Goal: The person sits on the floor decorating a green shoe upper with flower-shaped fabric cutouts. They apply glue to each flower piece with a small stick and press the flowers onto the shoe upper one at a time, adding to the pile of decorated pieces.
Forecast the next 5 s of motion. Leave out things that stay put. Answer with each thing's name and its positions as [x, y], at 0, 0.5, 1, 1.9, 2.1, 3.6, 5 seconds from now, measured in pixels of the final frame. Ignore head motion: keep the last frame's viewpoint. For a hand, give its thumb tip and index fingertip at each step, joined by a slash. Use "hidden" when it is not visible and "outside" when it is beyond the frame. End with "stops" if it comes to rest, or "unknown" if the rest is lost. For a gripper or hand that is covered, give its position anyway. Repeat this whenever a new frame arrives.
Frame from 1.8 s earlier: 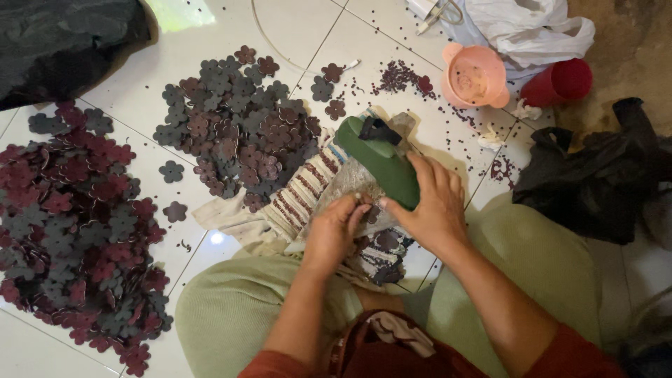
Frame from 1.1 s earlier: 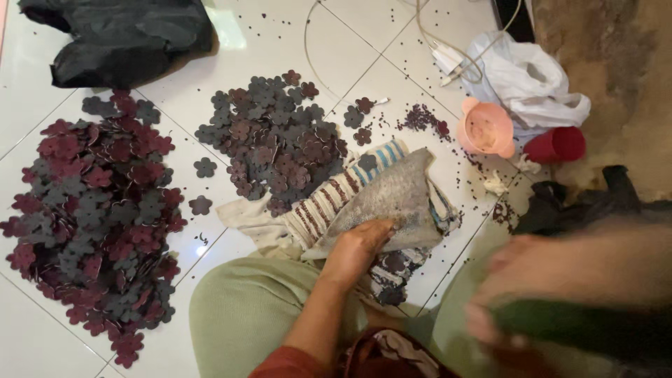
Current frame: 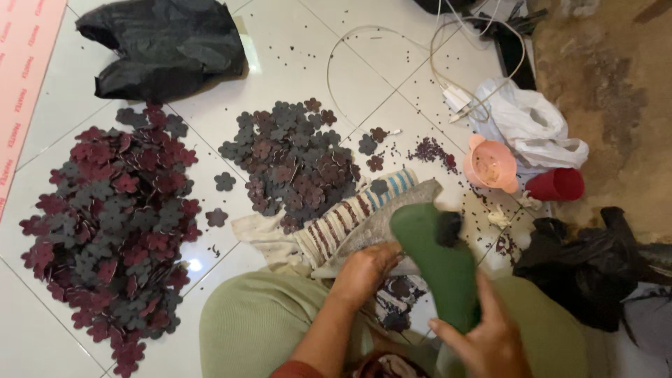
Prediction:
green shoe last: [441, 262] [432, 272] [430, 292] [421, 228] [421, 228] [413, 220] [407, 218]
thin metal punch stick: hidden hidden [383, 236] [326, 223] [316, 219] [381, 243] [396, 260]
maroon flower cutout: hidden hidden hidden [393, 327] [392, 328] [394, 260] hidden
left hand: [394, 261]/[395, 257] [394, 263]/[396, 256] [378, 239]/[379, 235] [338, 229]/[334, 218] [327, 219]/[326, 212] [387, 250]/[385, 245] [396, 268]/[395, 259]
right hand: [438, 323]/[476, 276] [425, 325]/[469, 274] [439, 351]/[458, 279] [402, 334]/[401, 326] [403, 330]/[402, 326] [433, 242]/[447, 218] [417, 270]/[445, 219]

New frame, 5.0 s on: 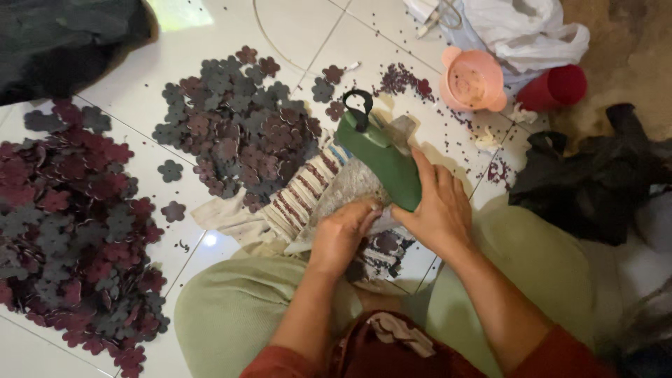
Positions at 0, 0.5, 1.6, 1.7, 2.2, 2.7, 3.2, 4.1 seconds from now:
green shoe last: [381, 160] [493, 231] [567, 215] [599, 296] [439, 215] [422, 197] [397, 170] [397, 170]
thin metal punch stick: [374, 208] hidden hidden hidden [372, 190] [356, 185] [322, 180] [346, 188]
left hand: [376, 216]/[373, 207] [380, 211]/[379, 204] [384, 204]/[384, 193] [385, 204]/[385, 193] [377, 199]/[372, 192] [355, 193]/[351, 184] [324, 186]/[318, 177] [355, 195]/[353, 183]
right hand: [400, 213]/[422, 153] [431, 262]/[455, 219] [460, 286]/[500, 218] [489, 293]/[541, 213] [452, 273]/[476, 208] [431, 256]/[458, 191] [377, 239]/[382, 225] [386, 210]/[384, 191]

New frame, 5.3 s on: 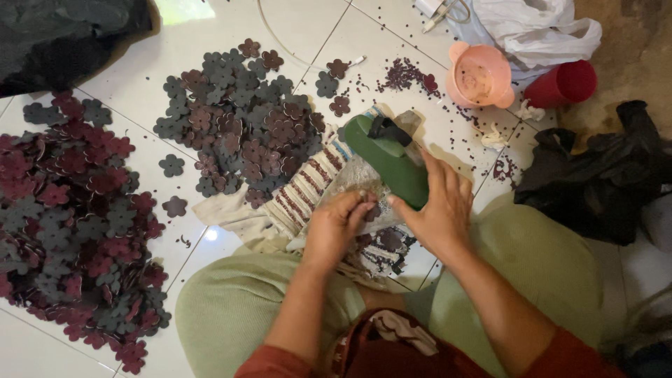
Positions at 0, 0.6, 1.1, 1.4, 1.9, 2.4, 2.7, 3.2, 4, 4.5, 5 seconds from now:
green shoe last: [386, 160] [594, 278] [477, 204] [404, 217] [578, 310] [428, 225] [423, 229] [384, 159] [385, 150] stops
thin metal punch stick: [364, 196] hidden hidden hidden hidden [370, 190] [312, 172] [364, 202] [283, 166] [302, 164] [305, 162]
maroon flower cutout: [337, 68] [337, 68] [337, 68] [337, 68] [337, 68] [337, 68] [337, 68] [337, 68] [337, 68] [339, 67] [364, 62]
left hand: [369, 206]/[368, 199] [371, 209]/[377, 197] [378, 204]/[380, 193] [377, 206]/[376, 201] [379, 204]/[380, 193] [373, 199]/[370, 191] [332, 178]/[333, 174] [363, 205]/[361, 196] [289, 167]/[295, 160] [307, 168]/[314, 161] [311, 166]/[317, 158]
right hand: [396, 202]/[428, 153] [438, 262]/[476, 214] [446, 277]/[477, 220] [420, 267]/[460, 207] [471, 307]/[527, 213] [442, 276]/[468, 208] [442, 283]/[459, 213] [391, 200]/[417, 153] [380, 221]/[378, 213] [334, 68]/[327, 44] [366, 64]/[369, 56]

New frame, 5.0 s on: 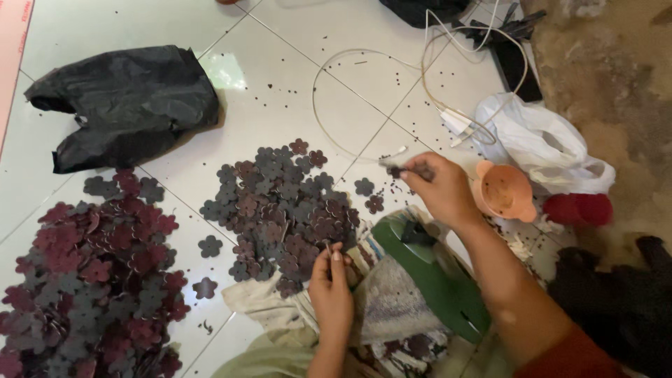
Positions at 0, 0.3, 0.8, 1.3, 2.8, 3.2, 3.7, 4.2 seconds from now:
green shoe last: [430, 273] [430, 273] [430, 273] [430, 273] [425, 270] [428, 269] [437, 325] outside
thin metal punch stick: [329, 249] [359, 247] [373, 267] [363, 289] [379, 285] [396, 296] hidden hidden
maroon flower cutout: [397, 171] [413, 258] [409, 283] [394, 302] [392, 306] hidden hidden hidden
left hand: [335, 254]/[341, 246] [359, 252]/[368, 247] [386, 287]/[390, 279] [370, 295]/[369, 287] [384, 295]/[385, 291] [391, 309]/[400, 294] [393, 303]/[389, 306] [402, 299]/[410, 283]
right hand: [399, 173]/[402, 166] [426, 263]/[422, 256] [424, 290]/[419, 280] [432, 298]/[434, 276] [423, 309]/[442, 248] [426, 311]/[452, 247] [447, 373]/[477, 309] outside/[575, 316]

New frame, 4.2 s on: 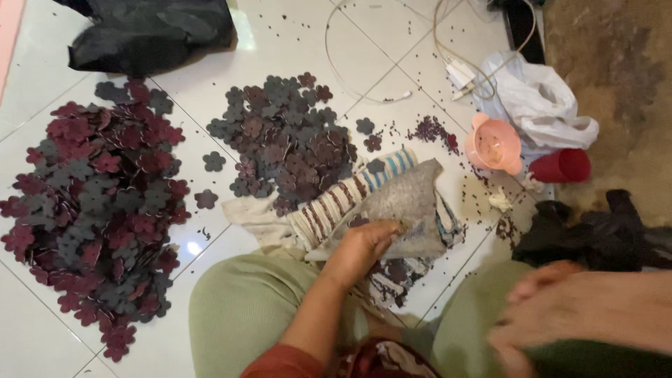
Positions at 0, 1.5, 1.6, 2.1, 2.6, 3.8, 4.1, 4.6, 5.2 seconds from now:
green shoe last: [593, 331] [439, 256] [436, 245] [429, 235] [431, 234] [436, 234] [435, 234] [458, 229] [429, 255]
thin metal punch stick: hidden [366, 216] [378, 233] [349, 204] [348, 216] [367, 218] [368, 219] [390, 234] hidden
maroon flower cutout: hidden hidden hidden hidden [348, 223] [378, 244] [378, 245] hidden hidden
left hand: [389, 240]/[398, 226] [364, 225]/[365, 216] [377, 239]/[377, 224] [360, 206]/[356, 203] [353, 229]/[345, 214] [368, 223]/[375, 219] [369, 224]/[376, 220] [386, 246]/[391, 237] [380, 253]/[389, 244]
right hand: [479, 312]/[543, 251] [435, 314]/[467, 254] [427, 303]/[463, 247] [419, 290]/[458, 239] [420, 291]/[458, 239] [419, 298]/[456, 240] [419, 299]/[455, 240] [437, 301]/[471, 261] [423, 323]/[459, 266]

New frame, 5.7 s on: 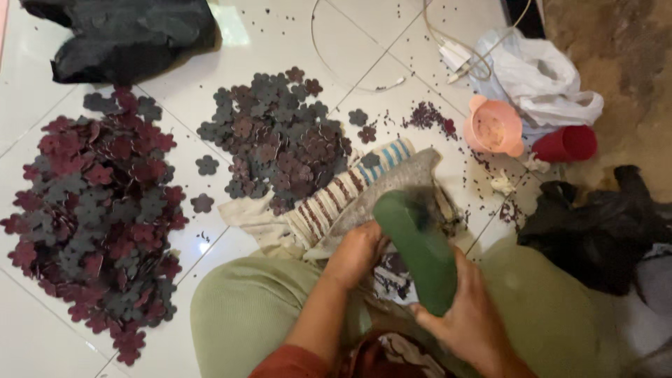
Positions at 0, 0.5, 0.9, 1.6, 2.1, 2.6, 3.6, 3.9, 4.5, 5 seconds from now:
green shoe last: [418, 248] [571, 304] [421, 194] [426, 202] stops
thin metal punch stick: hidden hidden [376, 211] [366, 206] [318, 189] [291, 180] [290, 172] [299, 172] [313, 168] [319, 167]
crumpled black plastic bag: [590, 233] [590, 233] [590, 233] [590, 233] [590, 233] [592, 236] [570, 294] [405, 294] [406, 310] [414, 310]
maroon flower cutout: hidden hidden [385, 212] [406, 237] [395, 211] hidden hidden hidden hidden hidden
left hand: [384, 242]/[385, 239] [391, 240]/[390, 233] [378, 218]/[384, 215] [365, 206]/[375, 204] [312, 189]/[321, 186] [298, 182]/[305, 175] [299, 175]/[306, 170] [308, 170]/[315, 164] [322, 168]/[328, 161] [327, 168]/[333, 162]
right hand: [429, 309]/[470, 251] [453, 280]/[479, 253] [420, 249]/[457, 201] [416, 247]/[424, 237] [426, 241]/[432, 209] outside [615, 340]/[641, 320] [457, 303]/[482, 261] outside [455, 377]/[463, 365]

